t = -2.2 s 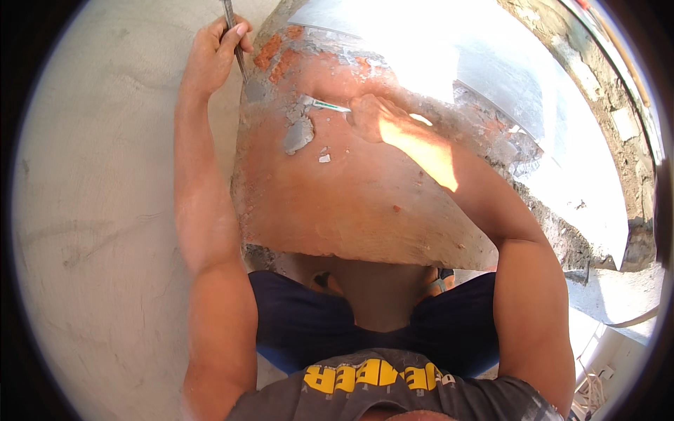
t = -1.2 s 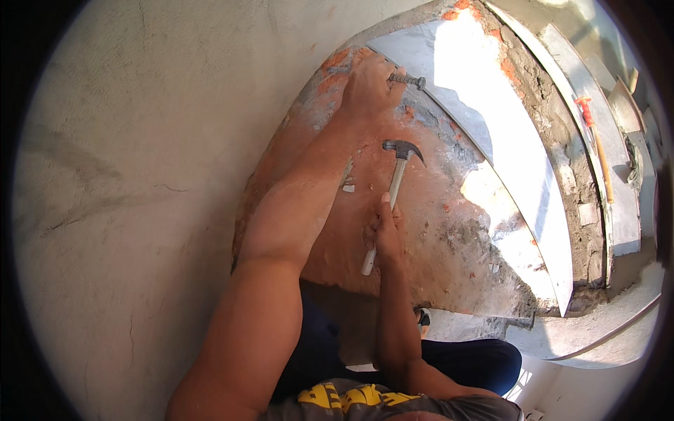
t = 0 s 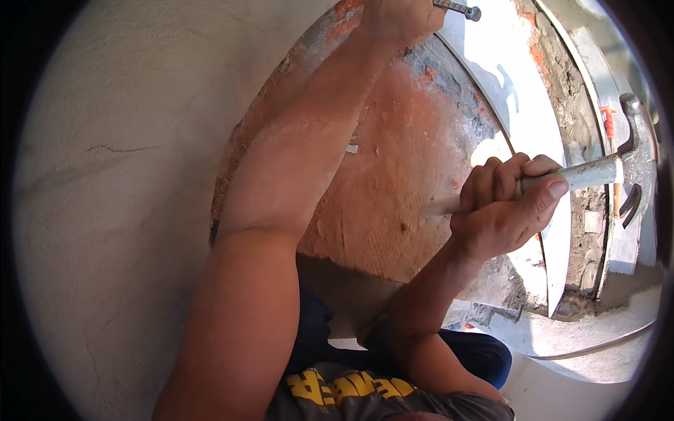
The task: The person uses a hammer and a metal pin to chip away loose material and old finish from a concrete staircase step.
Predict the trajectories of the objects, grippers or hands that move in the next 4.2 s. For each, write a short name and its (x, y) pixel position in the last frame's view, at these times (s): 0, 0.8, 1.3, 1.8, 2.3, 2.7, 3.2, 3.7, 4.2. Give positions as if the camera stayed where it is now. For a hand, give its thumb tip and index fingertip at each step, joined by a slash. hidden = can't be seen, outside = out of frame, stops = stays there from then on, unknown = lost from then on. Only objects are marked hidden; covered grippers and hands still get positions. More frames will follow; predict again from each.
claw hammer with white handle: (569, 178) (549, 142) (559, 171) (506, 81) (580, 148) (570, 127) (509, 73) (516, 95) (506, 98)
metal chisel pin: (434, 3) (437, 7) (439, 9) hidden hidden hidden outside (414, 7) (410, 4)
left hand: outside/(422, 3) outside (448, 6)/(433, 14) outside outside outside outside (423, 3)/(408, 13) outside/(414, 5)
right hand: (566, 180)/(525, 166) (531, 129)/(492, 137) (563, 179)/(511, 175) (497, 81)/(479, 116) (572, 131)/(525, 148) (554, 97)/(511, 123) (505, 70)/(487, 112) (502, 105)/(470, 115) (487, 93)/(466, 117)

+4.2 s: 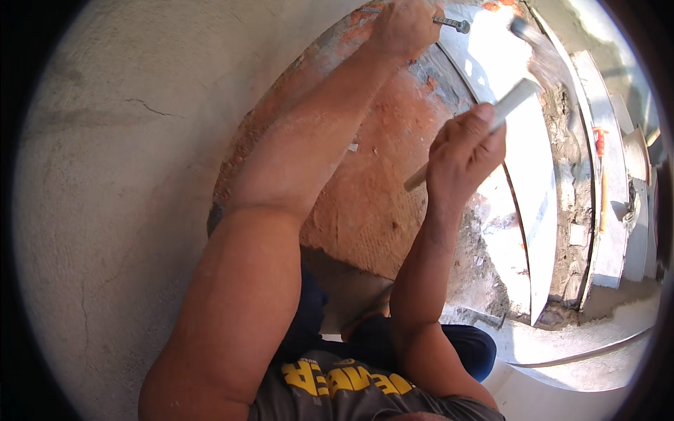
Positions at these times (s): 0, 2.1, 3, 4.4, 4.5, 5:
claw hammer with white handle: (499, 111) (561, 164) (519, 132) (513, 123) (533, 147) (520, 134)
metal chisel pin: (421, 18) (428, 25) (404, 21) (417, 26) (413, 22) (419, 24)
left hand: (433, 11)/(425, 19) (445, 22)/(434, 30) (416, 14)/(408, 21) (425, 22)/(416, 27) stops
right hand: (483, 104)/(462, 124) (565, 161)/(524, 170) (506, 120)/(479, 132) (507, 114)/(481, 135) (515, 119)/(486, 138) (516, 129)/(487, 137)

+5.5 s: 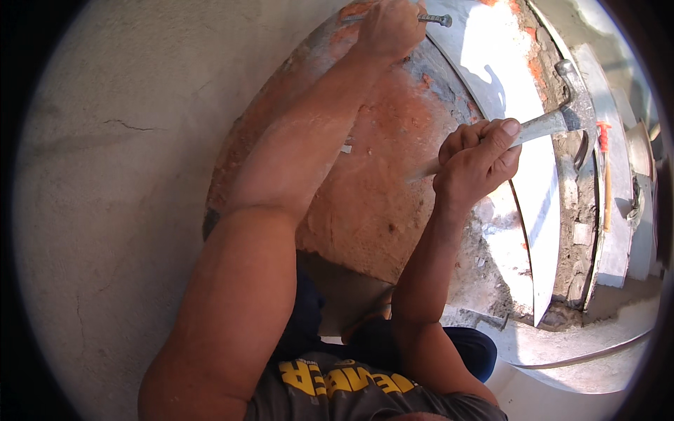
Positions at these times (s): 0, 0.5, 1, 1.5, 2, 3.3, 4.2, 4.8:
claw hammer with white handle: (521, 133) (523, 143) (532, 169) (500, 127) (464, 92) (453, 116) (482, 133) (419, 122)
metal chisel pin: (403, 17) (411, 59) (402, 20) (402, 12) (382, 19) outside (356, 23) (353, 26)
left hand: (410, 13)/(405, 20) (427, 58)/(413, 60) (429, 19)/(411, 25) (412, 7)/(410, 10) (400, 9)/(393, 17) outside (384, 35)/(350, 36) (375, 39)/(347, 42)
right hand: (498, 109)/(473, 129) (518, 139)/(483, 157) (528, 167)/(492, 173) (467, 104)/(447, 118) (450, 94)/(434, 117) (461, 115)/(439, 95) (468, 157)/(436, 156) (418, 140)/(394, 155)

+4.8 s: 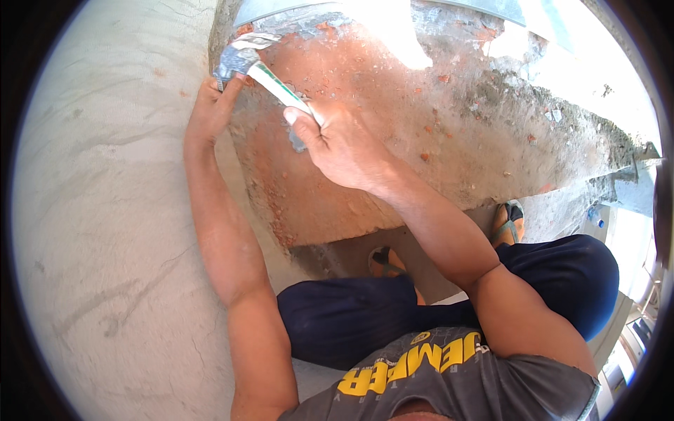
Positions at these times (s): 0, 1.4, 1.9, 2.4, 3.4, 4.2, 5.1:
claw hammer with white handle: (286, 97) (296, 81) (276, 71) (264, 84) (260, 104) (241, 80) (255, 46)
metal chisel pin: (221, 88) (219, 88) (193, 105) (220, 93) (221, 99) (220, 96) (214, 102)
left hand: (241, 73)/(233, 96) (229, 73)/(223, 100) (199, 78)/(198, 105) (235, 78)/(234, 97) (237, 81)/(236, 101) (233, 80)/(236, 100) (220, 77)/(223, 102)
right hand: (295, 110)/(308, 130) (297, 102)/(310, 122) (279, 95)/(292, 121) (268, 109)/(286, 129) (264, 120)/(280, 129) (241, 100)/(257, 111) (250, 73)/(263, 81)

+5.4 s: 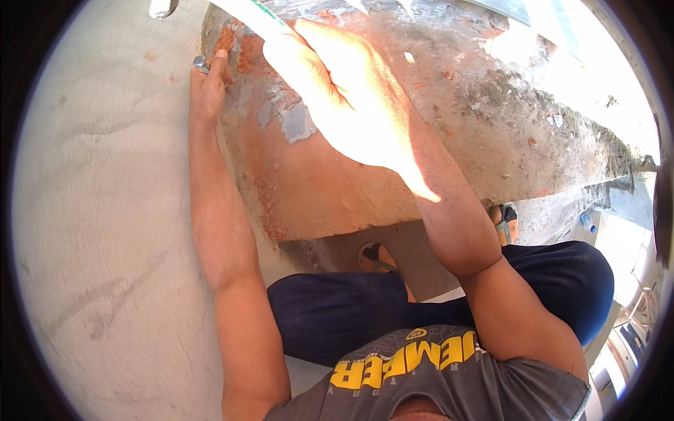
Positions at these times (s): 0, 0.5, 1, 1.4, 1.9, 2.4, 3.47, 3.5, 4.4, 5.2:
claw hammer with white handle: (274, 29) (262, 70) (264, 82) (288, 81) (288, 86) (272, 94) (291, 65) (290, 66) (318, 57) (245, 108)
metal chisel pin: (211, 74) (214, 73) (218, 79) (236, 74) (222, 75) hidden (218, 77) (219, 78) (229, 77) (213, 101)
left hand: (222, 53)/(221, 79) (238, 58)/(236, 71) (239, 64)/(239, 76) (251, 59)/(252, 70) (243, 67)/(246, 75) (234, 77)/(233, 77) (226, 76)/(232, 76) (227, 76)/(232, 77) (236, 78)/(238, 82) (227, 95)/(227, 95)
right hand: (274, 57)/(296, 72) (272, 83)/(294, 101) (271, 95)/(289, 110) (290, 95)/(305, 105) (292, 102)/(304, 116) (278, 105)/(292, 128) (294, 80)/(310, 110) (291, 81)/(307, 111) (311, 83)/(310, 91) (259, 120)/(282, 124)

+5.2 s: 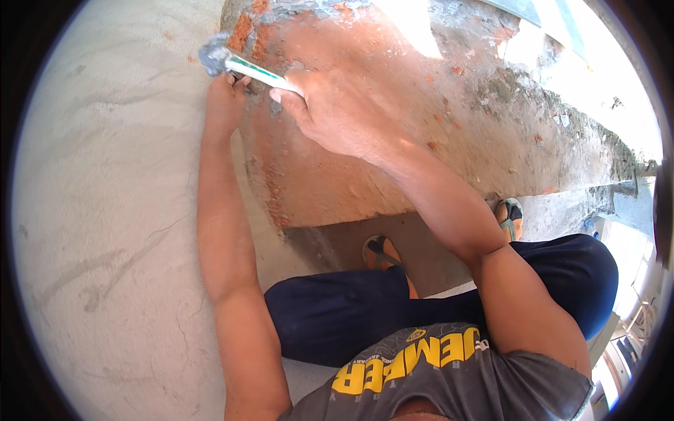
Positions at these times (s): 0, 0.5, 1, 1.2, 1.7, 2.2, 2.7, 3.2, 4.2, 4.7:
claw hammer with white handle: (274, 81) (293, 70) (307, 69) (315, 65) (314, 32) (306, 68) (299, 54) (324, 25) (324, 19) (313, 53)
metal chisel pin: (237, 79) (262, 75) (260, 62) (267, 58) (261, 62) (258, 62) (256, 70) (245, 53) (262, 54) (260, 56)
left hand: (252, 74)/(252, 75) (261, 79)/(264, 80) (261, 62)/(263, 64) (264, 61)/(266, 62) (263, 64)/(264, 67) (262, 66)/(263, 68) (262, 69)/(263, 71) (252, 49)/(256, 52) (266, 52)/(269, 52) (263, 57)/(267, 58)
right hand: (287, 93)/(308, 100) (292, 95)/(304, 101) (307, 86)/(321, 96) (312, 82)/(320, 95) (311, 64)/(311, 72) (307, 78)/(319, 91) (304, 70)/(308, 81) (324, 45)/(335, 55) (324, 41)/(328, 58) (310, 63)/(318, 74)

